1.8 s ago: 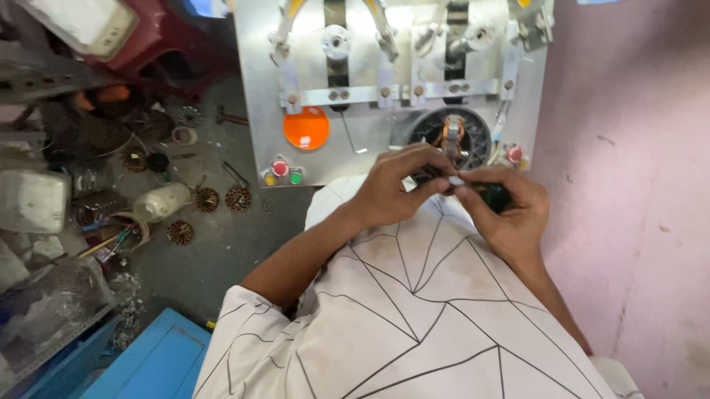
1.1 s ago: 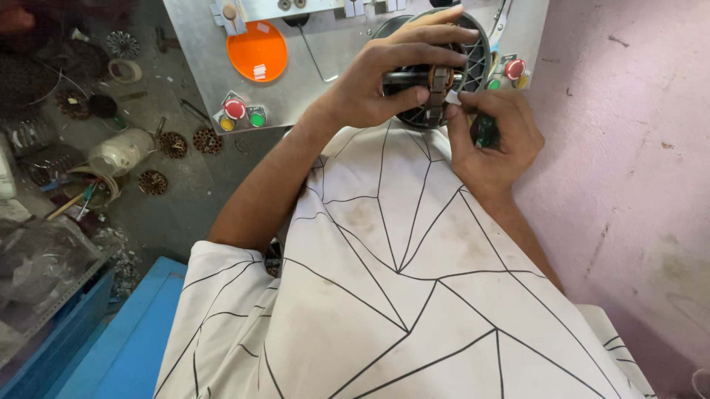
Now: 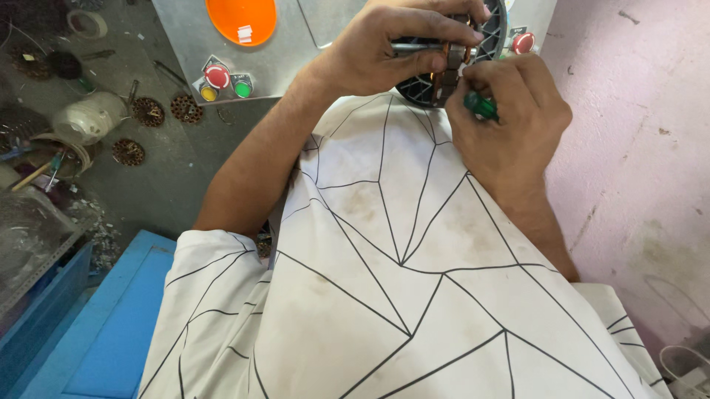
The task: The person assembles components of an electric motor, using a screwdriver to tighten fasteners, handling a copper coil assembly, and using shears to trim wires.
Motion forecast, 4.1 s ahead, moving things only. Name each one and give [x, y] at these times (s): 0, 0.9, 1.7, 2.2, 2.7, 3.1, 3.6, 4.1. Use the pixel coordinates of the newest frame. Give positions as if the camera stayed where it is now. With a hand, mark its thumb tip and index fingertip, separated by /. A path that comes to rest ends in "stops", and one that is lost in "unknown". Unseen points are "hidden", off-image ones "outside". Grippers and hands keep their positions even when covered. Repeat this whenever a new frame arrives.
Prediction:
green-handled screwdriver: [479, 105] [522, 86] [551, 65] [574, 49] [563, 70] [601, 158] [545, 133] [508, 117]
left hand: [447, 70]/[471, 38] [445, 66]/[468, 35] [437, 72]/[463, 23] [442, 76]/[467, 33] [451, 70]/[476, 26] [449, 62]/[470, 22] [442, 63]/[467, 13] [442, 71]/[464, 25]
right hand: [471, 89]/[473, 80] [467, 85]/[485, 64] [620, 183]/[643, 162] [560, 45]/[631, 35] [535, 65]/[589, 45] [627, 188]/[644, 189] [535, 218]/[551, 204] [468, 76]/[483, 69]

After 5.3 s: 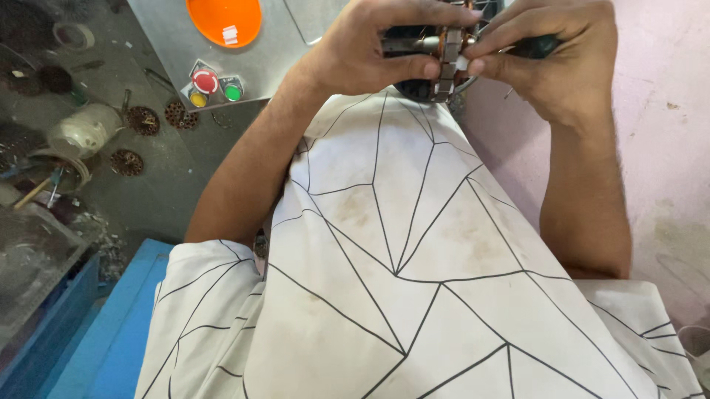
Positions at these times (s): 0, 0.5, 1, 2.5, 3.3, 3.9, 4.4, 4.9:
copper-wound motor stator with shaft: [450, 51] [454, 50] [452, 21] [443, 42] [491, 4] stops
green-handled screwdriver: [535, 47] [535, 44] [598, 40] [564, 71] [614, 100] [608, 219] [701, 24] [620, 61]
small white insulation piece: [230, 34] [230, 34] [230, 34] [230, 34] [230, 34] [245, 28] outside [551, 32]
left hand: [438, 71]/[459, 17] [441, 75]/[466, 14] [451, 79]/outside [430, 54]/[447, 5] [386, 20]/outside [248, 30]/[241, 25] outside [505, 36]/[506, 14]
right hand: [467, 64]/[480, 50] [472, 57]/[492, 40] [579, 47]/[686, 21] [511, 62]/[614, 59] [562, 94]/[611, 72] unknown

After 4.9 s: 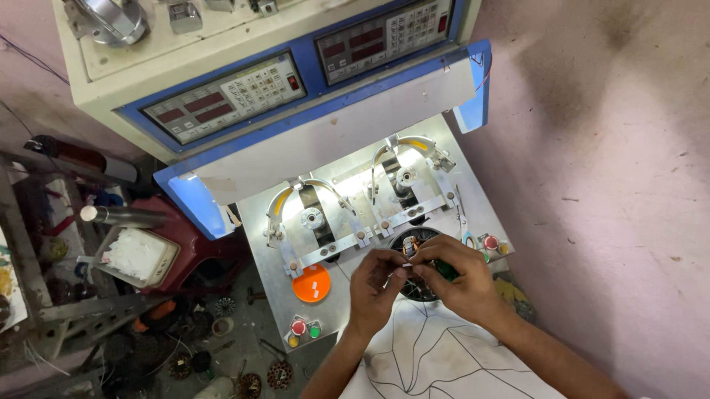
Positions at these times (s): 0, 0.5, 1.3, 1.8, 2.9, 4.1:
copper-wound motor stator with shaft: [414, 255] [414, 255] [402, 259] [403, 261] [400, 263] [398, 261]
green-handled screwdriver: [445, 269] [434, 269] [433, 285] [431, 260] [450, 243] [446, 290]
left hand: [403, 270]/[399, 262] [405, 267]/[404, 258] [401, 278]/[405, 252] [400, 271]/[405, 250] [412, 304]/[394, 233] [399, 273]/[400, 247]
right hand: [416, 270]/[416, 258] [419, 266]/[418, 258] [413, 272]/[414, 266] [413, 269]/[413, 261] [445, 240]/[457, 221] [429, 280]/[459, 289]

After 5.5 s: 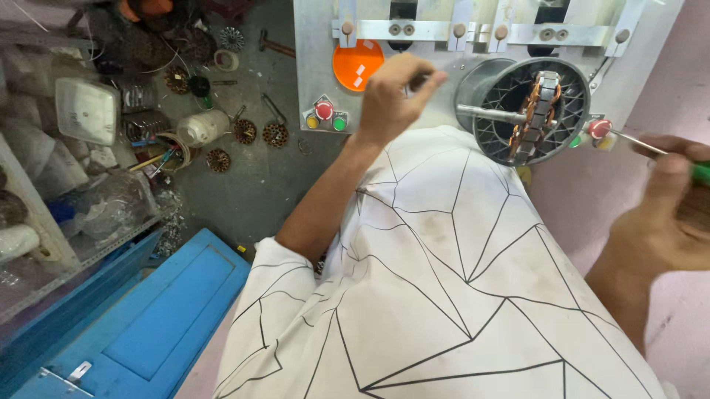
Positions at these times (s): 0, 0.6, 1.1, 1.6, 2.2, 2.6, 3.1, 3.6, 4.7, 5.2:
copper-wound motor stator with shaft: [536, 116] [536, 116] [536, 116] [536, 116] [536, 126] [526, 131] [522, 132] [520, 141] [522, 127] [513, 136]
green-handled screwdriver: [690, 166] [652, 186] [568, 195] [580, 183] [570, 189] [558, 186] [547, 171] [588, 146] [604, 180] [566, 191]
small white insulation piece: [361, 69] [435, 115] [515, 166] [534, 166] [539, 151] [536, 145] [530, 141] [530, 149] hidden hidden
left hand: [439, 80]/[431, 73] [388, 76]/[384, 72] [513, 167]/[517, 153] [527, 175]/[533, 151] [522, 159]/[544, 120] [516, 151]/[543, 118] [514, 143]/[541, 120] [505, 159]/[541, 121] [515, 170]/[542, 84] [508, 147]/[537, 114]
right hand: [658, 164]/[672, 158] [627, 155]/[631, 140] [523, 175]/[540, 166] [543, 171]/[557, 162] [539, 158]/[556, 154] [534, 151]/[552, 151] [531, 153]/[539, 147] [535, 149]/[546, 142] [574, 165]/[661, 191] [544, 169]/[594, 208]

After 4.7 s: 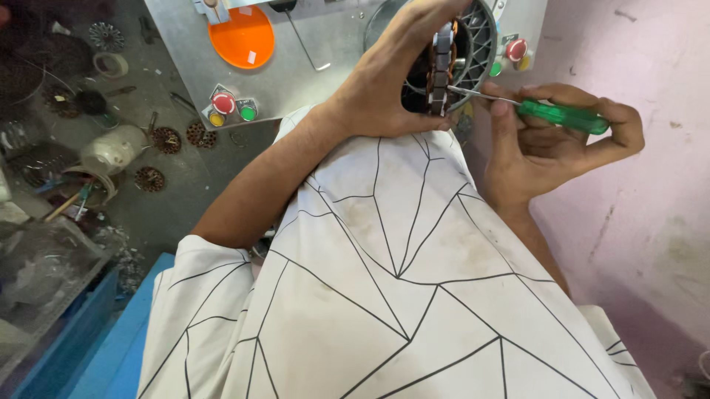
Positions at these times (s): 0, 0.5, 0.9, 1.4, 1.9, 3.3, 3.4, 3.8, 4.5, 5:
copper-wound motor stator with shaft: [442, 67] [437, 78] [442, 79] [448, 91] [449, 66] [449, 66] [449, 66] [449, 66] [453, 54] [456, 64]
green-handled screwdriver: [532, 109] [496, 131] [554, 91] [537, 44] hidden [513, 121] [522, 125] [494, 113] [515, 107] [509, 111]
small white insulation piece: [252, 57] [252, 57] [252, 57] [252, 57] hidden [366, 175] [383, 169] [403, 107] [464, 72] [462, 66]
left hand: [445, 116]/[445, 12] [430, 93]/[452, 49] [435, 89]/[459, 49] [441, 99]/[464, 63] [305, 50]/[294, 50] [419, 143]/[406, 119] [436, 135]/[421, 108] [425, 111]/[421, 85] [442, 74]/[456, 13] [450, 84]/[468, 39]
right hand: [501, 98]/[590, 108] [471, 111]/[525, 145] [511, 81]/[590, 82] [510, 63]/[577, 19] [500, 116]/[526, 117] [468, 115]/[478, 101] [468, 115]/[477, 102] [449, 100]/[459, 87] [476, 75]/[486, 71] [469, 75]/[486, 70]

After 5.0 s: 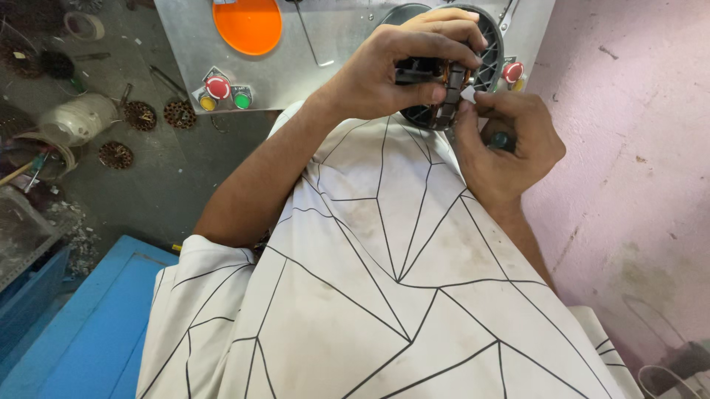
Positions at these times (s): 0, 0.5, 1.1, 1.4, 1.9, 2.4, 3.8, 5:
copper-wound motor stator with shaft: [453, 86] [453, 90] [454, 93] [458, 94] [456, 93] [452, 95] [457, 96] [462, 75]
green-handled screwdriver: [500, 141] [497, 125] [499, 131] [505, 132] [497, 139] [503, 131] [517, 90] [555, 17]
small white insulation piece: [468, 94] [457, 87] [453, 93] [456, 94] [459, 91] [452, 96] hidden hidden
left hand: [448, 107]/[471, 66] [447, 91]/[469, 65] [448, 97]/[472, 71] [449, 100]/[471, 74] [449, 99]/[471, 74] [446, 101]/[468, 76] [435, 121]/[467, 77] [440, 96]/[461, 50]
right hand: [467, 100]/[484, 99] [470, 101]/[471, 95] [466, 104]/[473, 99] [469, 107]/[478, 101] [465, 104]/[474, 106] [469, 105]/[475, 105] [462, 102]/[474, 91] [529, 28]/outside

